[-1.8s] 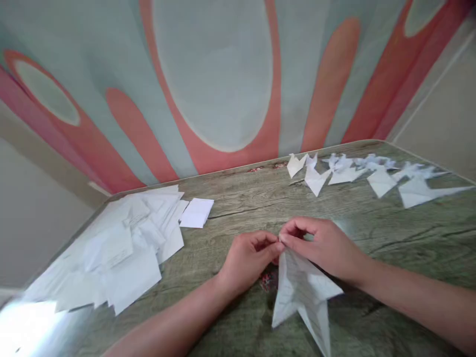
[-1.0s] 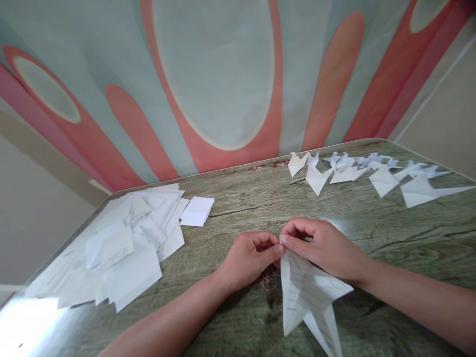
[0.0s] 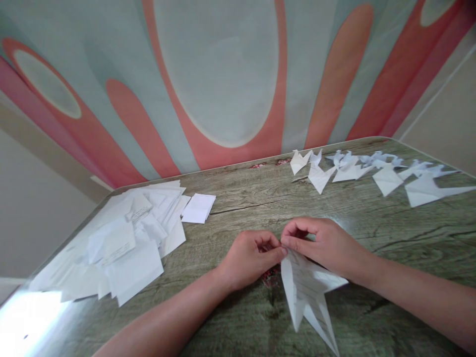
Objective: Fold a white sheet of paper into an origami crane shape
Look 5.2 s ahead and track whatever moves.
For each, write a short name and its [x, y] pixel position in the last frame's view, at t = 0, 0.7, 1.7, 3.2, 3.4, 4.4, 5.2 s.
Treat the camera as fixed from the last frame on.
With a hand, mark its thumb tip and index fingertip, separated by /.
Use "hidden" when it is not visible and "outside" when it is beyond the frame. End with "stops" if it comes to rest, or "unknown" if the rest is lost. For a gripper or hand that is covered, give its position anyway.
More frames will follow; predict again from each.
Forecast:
white paper being folded into a crane: [305, 288] [316, 280] [292, 243] [289, 246] [290, 248] [293, 261] [307, 267]
left hand: [288, 251]/[283, 260] [283, 263]/[291, 257] [262, 239]/[274, 238] [276, 245]/[277, 241] [278, 247]/[279, 248] [277, 240]/[274, 245] [290, 242]/[279, 248]
right hand: [284, 240]/[285, 245] [292, 225]/[288, 233] [292, 249]/[282, 246] [295, 232]/[293, 233] [295, 232]/[297, 235] [295, 226]/[296, 232] [286, 229]/[282, 233]

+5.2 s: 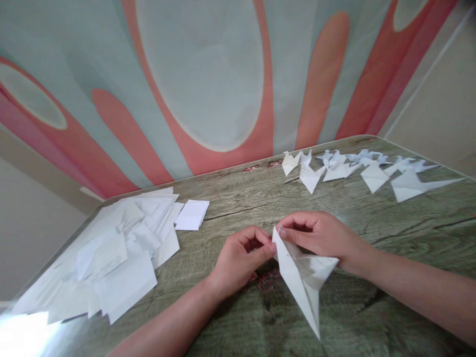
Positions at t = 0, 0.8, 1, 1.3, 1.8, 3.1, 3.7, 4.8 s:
white paper being folded into a crane: [299, 270] [273, 237] [272, 238] [273, 239] [268, 232] [272, 234] [273, 237] [268, 248]
left hand: [281, 246]/[272, 252] [263, 234]/[259, 235] [262, 232]/[257, 231] [261, 235]/[264, 233] [262, 235]/[261, 240] [265, 242]/[259, 235] [266, 245]/[263, 249] [266, 243]/[262, 247]
right hand: [277, 233]/[274, 236] [275, 242]/[278, 240] [275, 242]/[279, 243] [273, 244]/[282, 237] [279, 229]/[273, 236] [272, 241]/[272, 235] [277, 241]/[272, 231] [275, 241]/[277, 246]

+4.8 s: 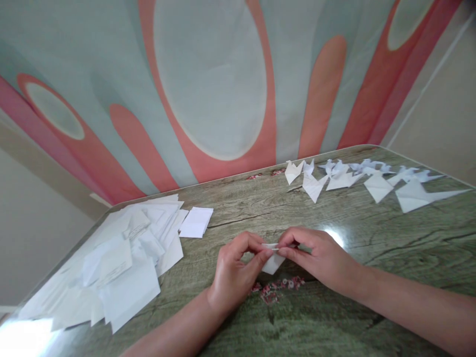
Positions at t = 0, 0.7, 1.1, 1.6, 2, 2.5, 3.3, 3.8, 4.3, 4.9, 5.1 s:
white paper being folded into a crane: [273, 257] [276, 259] [274, 262] [279, 263] [283, 267] [275, 243] [280, 247] [273, 238] stops
left hand: [270, 252]/[266, 256] [270, 260]/[268, 266] [270, 255]/[270, 247] [273, 257]/[274, 266] [276, 261]/[275, 272] [272, 246]/[268, 261] [277, 249]/[267, 235] [275, 248]/[277, 239] [271, 246]/[272, 237] [273, 247]/[269, 234] [274, 251]/[269, 233]
right hand: [279, 250]/[282, 255] [280, 251]/[284, 256] [281, 250]/[280, 253] [282, 248]/[275, 246] [279, 250]/[287, 251] [278, 246]/[283, 254] [283, 237]/[286, 239] [283, 240]/[277, 234] [281, 246]/[275, 229] [283, 243]/[276, 235] [283, 247]/[275, 231]

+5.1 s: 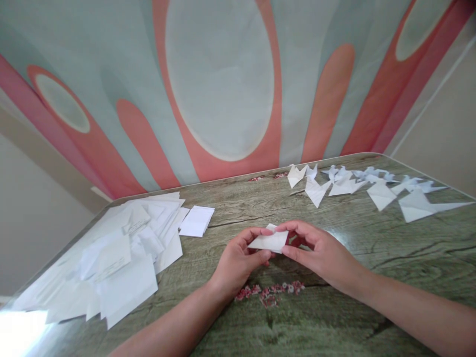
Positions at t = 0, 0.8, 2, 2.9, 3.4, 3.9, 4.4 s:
left hand: [276, 254]/[271, 236] [276, 247]/[268, 243] [281, 248]/[282, 240] [271, 247]/[270, 235] [269, 242]/[260, 240] [265, 236]/[255, 241] [268, 241]/[258, 243]
right hand: [284, 250]/[277, 233] [283, 239]/[281, 241] [285, 254]/[277, 254] [286, 240]/[284, 243] [283, 244]/[278, 238] [285, 237]/[289, 240] [285, 241]/[293, 243]

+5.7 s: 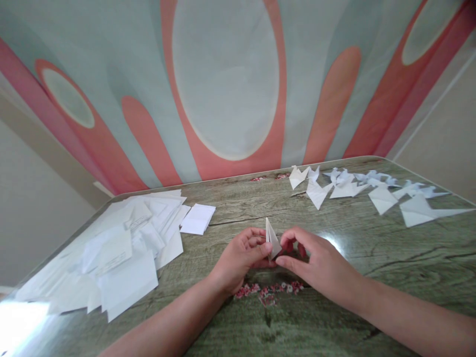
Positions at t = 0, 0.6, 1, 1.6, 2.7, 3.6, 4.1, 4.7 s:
left hand: [275, 247]/[269, 237] [277, 246]/[276, 243] [274, 247]/[264, 226] [271, 252]/[275, 248] [278, 246]/[267, 247] [274, 244]/[268, 233] [273, 244]/[259, 228] [268, 241]/[261, 234]
right hand: [281, 257]/[285, 250] [285, 243]/[288, 244] [284, 243]/[281, 235] [290, 245]/[278, 249] [279, 247]/[290, 259] [283, 241]/[285, 246] [284, 243]/[279, 232] [287, 243]/[281, 247]

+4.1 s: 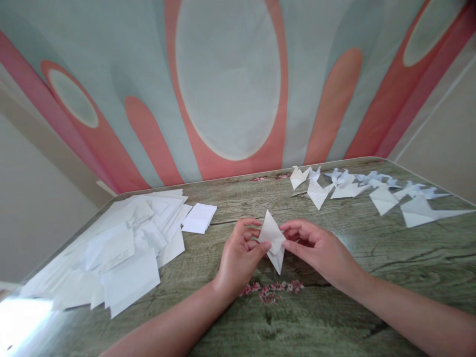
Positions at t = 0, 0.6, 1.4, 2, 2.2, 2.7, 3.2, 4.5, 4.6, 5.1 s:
white paper being folded into a crane: [272, 241] [276, 240] [278, 245] [277, 248] [278, 244] [281, 247] [282, 262] stops
left hand: [274, 243]/[260, 228] [268, 240]/[262, 233] [279, 247]/[278, 245] [279, 246]/[268, 258] [282, 246]/[279, 252] [278, 255]/[271, 252] [269, 257]/[278, 250] [273, 258]/[283, 249] [276, 258]/[284, 252] [279, 257]/[287, 251]
right hand: [284, 243]/[279, 232] [287, 243]/[282, 247] [281, 242]/[280, 249] [280, 243]/[281, 256] [284, 237]/[287, 250] [282, 240]/[279, 230] [283, 249]/[278, 252] [295, 262]/[282, 253] [296, 259]/[283, 252] [292, 254]/[285, 251]

